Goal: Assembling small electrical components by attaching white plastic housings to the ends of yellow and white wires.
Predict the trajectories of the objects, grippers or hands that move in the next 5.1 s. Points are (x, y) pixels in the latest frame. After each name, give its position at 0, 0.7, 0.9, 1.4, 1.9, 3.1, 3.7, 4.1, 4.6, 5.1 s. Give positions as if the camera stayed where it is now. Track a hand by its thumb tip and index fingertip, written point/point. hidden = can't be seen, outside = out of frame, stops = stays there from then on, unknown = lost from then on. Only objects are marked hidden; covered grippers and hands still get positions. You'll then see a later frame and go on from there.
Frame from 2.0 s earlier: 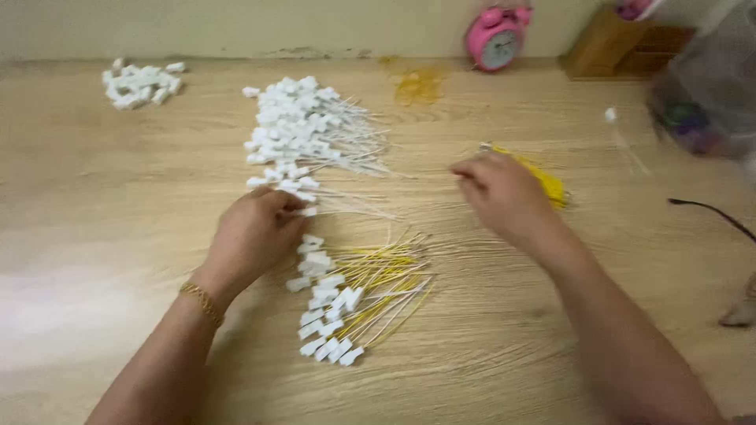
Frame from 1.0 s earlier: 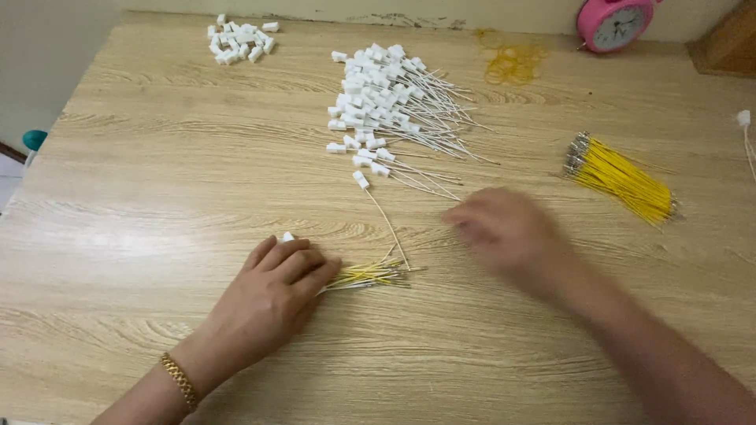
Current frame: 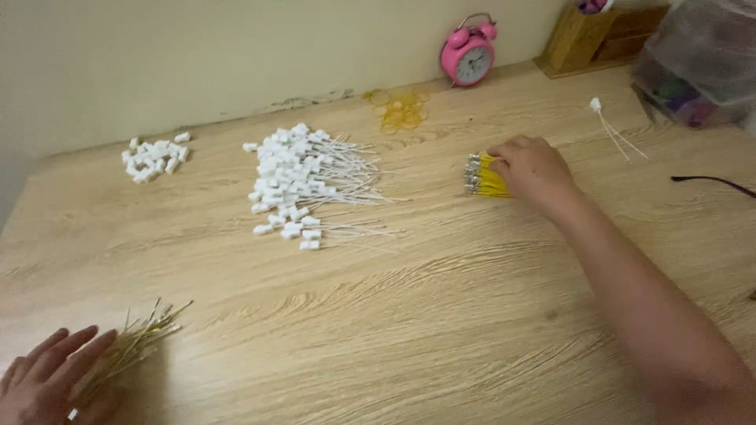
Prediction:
bundle of yellow and white wires with housings: (104, 364) (4, 407) stops
small bunch of yellow wires: hidden (496, 182) (507, 172) (479, 115) (338, 220) (328, 232) (319, 239) (331, 224) (332, 221) (340, 232)
white wire with white housing: (339, 244) (325, 260) (325, 254) (310, 253) (318, 243) (308, 247) (306, 254) (307, 280) (308, 316) (308, 316)
left hand: (122, 382)/(110, 333) (297, 261)/(297, 251) (297, 263)/(299, 252) (285, 260)/(287, 248) (293, 247)/(304, 239) (279, 242)/(291, 237) (289, 247)/(299, 244) (294, 273)/(294, 276) (299, 260)/(292, 245) (298, 250)/(306, 246)
right hand: (493, 159)/(494, 152) (483, 172)/(489, 165) (490, 173)/(491, 169) (476, 122)/(481, 115) (323, 236)/(326, 234) (313, 247)/(314, 242) (310, 251)/(314, 241) (318, 239)/(322, 247) (319, 228)/(325, 226) (325, 246)/(334, 242)

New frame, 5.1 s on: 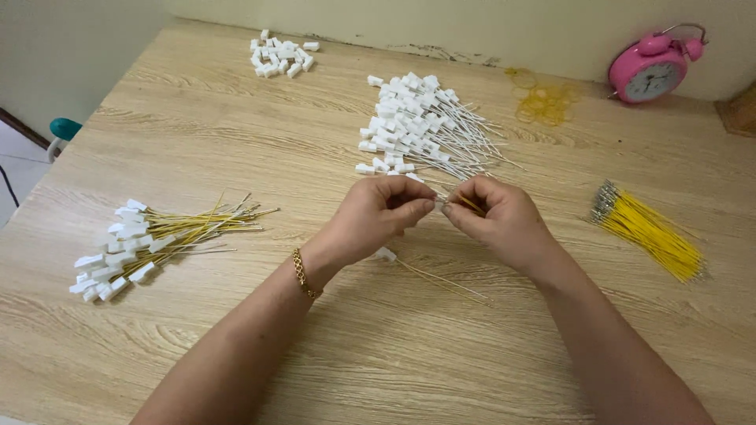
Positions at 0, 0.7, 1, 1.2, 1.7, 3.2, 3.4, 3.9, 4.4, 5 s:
small bunch of yellow wires: (469, 203) (479, 193) (480, 193) (481, 191) (477, 199) (482, 189) (473, 195) (473, 202) (468, 203) (467, 201)
white wire with white housing: (442, 205) (441, 199) (440, 200) (439, 199) (440, 202) (441, 264) stops
white wire with white housing: hidden hidden hidden hidden hidden (414, 191) (416, 196) (435, 200) (437, 205) (439, 206)
left hand: (430, 205)/(434, 203) (417, 193)/(427, 191) (414, 193)/(426, 192) (412, 192)/(425, 192) (413, 193)/(425, 190) (394, 189)/(392, 173) (392, 191)/(388, 183) (412, 199)/(421, 193) (414, 200)/(426, 198) (414, 197)/(428, 193)
right hand: (449, 210)/(456, 210) (456, 201)/(458, 203) (455, 201)/(454, 203) (458, 197)/(462, 200) (450, 203)/(451, 203) (472, 178)/(471, 179) (451, 202)/(448, 198) (449, 206)/(450, 202) (447, 209)/(447, 205) (447, 208)/(449, 209)

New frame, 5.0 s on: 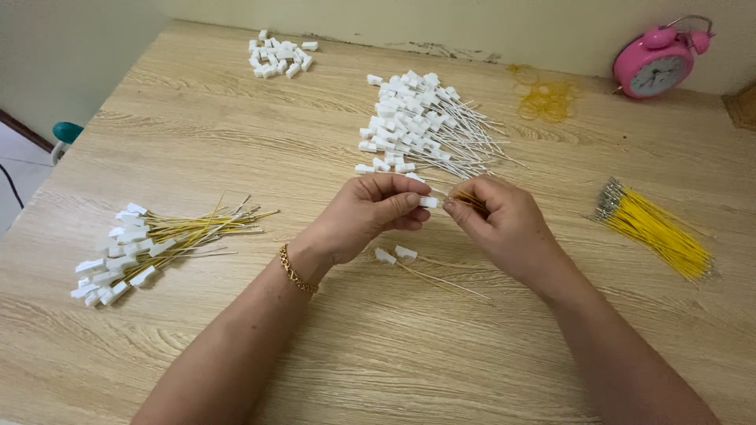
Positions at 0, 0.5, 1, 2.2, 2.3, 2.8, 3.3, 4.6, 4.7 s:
small bunch of yellow wires: (468, 198) (460, 209) (479, 179) (472, 197) (472, 197) (471, 202) (466, 203) (485, 184) (481, 189)
white wire with white housing: (439, 204) (437, 217) (440, 250) stops
white wire with white housing: hidden hidden (418, 186) (439, 204) (439, 201) (438, 201) (439, 203) (429, 243) (429, 243)
left hand: (414, 196)/(428, 191) (415, 208)/(424, 206) (395, 185)/(394, 164) (424, 202)/(430, 194) (419, 196)/(424, 186) (422, 204)/(424, 190) (421, 202)/(428, 190) (411, 187)/(419, 168) (407, 188)/(413, 179)
right hand: (448, 207)/(450, 208) (437, 213)/(444, 220) (468, 180)/(467, 182) (448, 205)/(448, 201) (450, 204)/(450, 201) (447, 206)/(453, 204) (447, 206)/(448, 206) (465, 185)/(462, 183) (457, 191)/(455, 185)

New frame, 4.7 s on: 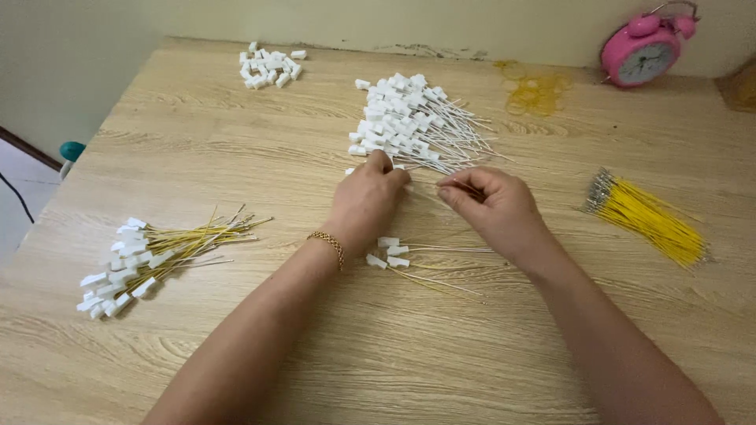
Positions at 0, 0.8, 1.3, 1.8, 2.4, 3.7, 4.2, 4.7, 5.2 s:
small bunch of yellow wires: (468, 189) (460, 201) (460, 200) (459, 202) (450, 206) (456, 205) (454, 209) (456, 211) (448, 218)
white wire with white housing: (423, 195) (421, 200) (421, 202) (426, 208) (425, 210) (419, 245) stops
left hand: (397, 191)/(403, 182) (405, 207)/(408, 190) (400, 202)/(408, 192) (404, 205)/(413, 197) (407, 207)/(414, 201) (398, 206)/(409, 195) (396, 207)/(405, 189) (401, 210)/(408, 197) (406, 216)/(413, 201)
right hand: (444, 193)/(442, 187) (438, 202)/(438, 200) (438, 200)/(440, 200) (432, 206)/(436, 208) (429, 204)/(439, 207) (431, 207)/(432, 201) (430, 211)/(434, 207) (433, 210)/(437, 208) (427, 218)/(433, 217)

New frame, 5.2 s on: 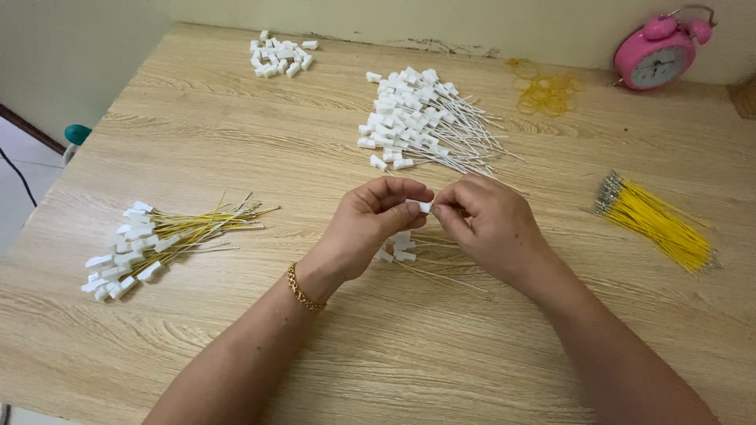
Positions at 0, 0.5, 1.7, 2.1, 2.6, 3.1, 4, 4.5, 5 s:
small bunch of yellow wires: hidden hidden (690, 151) (626, 153) (443, 183) (454, 186) (460, 187) (462, 186) (454, 192)
white wire with white housing: (432, 209) (425, 229) (437, 237) hidden hidden hidden hidden hidden hidden
white wire with white housing: (403, 176) (402, 179) (396, 162) (410, 171) (416, 187) (424, 194) (426, 194) stops
left hand: (416, 207)/(423, 192) (375, 165)/(377, 146) (386, 167)/(384, 159) (403, 182)/(408, 173) (411, 189)/(417, 185) (412, 194)/(420, 196) (412, 194)/(421, 189) stops
right hand: (437, 210)/(443, 209) (428, 225)/(436, 226) (681, 158)/(689, 156) (609, 157)/(620, 152) (438, 194)/(440, 196) (431, 199)/(430, 191) (434, 199)/(436, 197) (440, 198)/(443, 196) (437, 200)/(438, 201)

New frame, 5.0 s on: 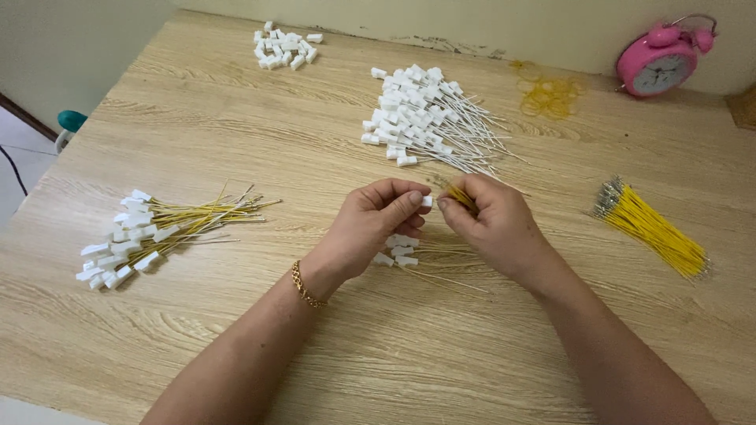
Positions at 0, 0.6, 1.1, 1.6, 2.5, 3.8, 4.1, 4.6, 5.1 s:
small bunch of yellow wires: (461, 196) (548, 129) (483, 167) (473, 181) (456, 198) (483, 167) (513, 144) (480, 167) (481, 182)
white wire with white housing: (433, 203) (426, 227) (436, 227) (436, 227) (436, 227) (436, 227) (436, 227) (436, 227) hidden
white wire with white housing: hidden hidden (379, 142) (408, 161) (431, 200) (426, 227) (433, 222) stops
white wire with white housing: hidden hidden hidden hidden hidden hidden (390, 144) (400, 141) (431, 183)
left hand: (414, 196)/(427, 193) (399, 213)/(399, 210) (369, 144)/(360, 136) (391, 166)/(385, 160) (409, 192)/(418, 187) (406, 208)/(412, 201) (379, 148)/(381, 142) (386, 144)/(385, 134) (407, 186)/(412, 178)
right hand: (443, 204)/(444, 204) (527, 142)/(508, 150) (474, 178)/(477, 179) (454, 191)/(452, 193) (446, 204)/(444, 200) (476, 179)/(464, 185) (500, 151)/(502, 138) (464, 177)/(459, 174) (458, 185)/(457, 182)

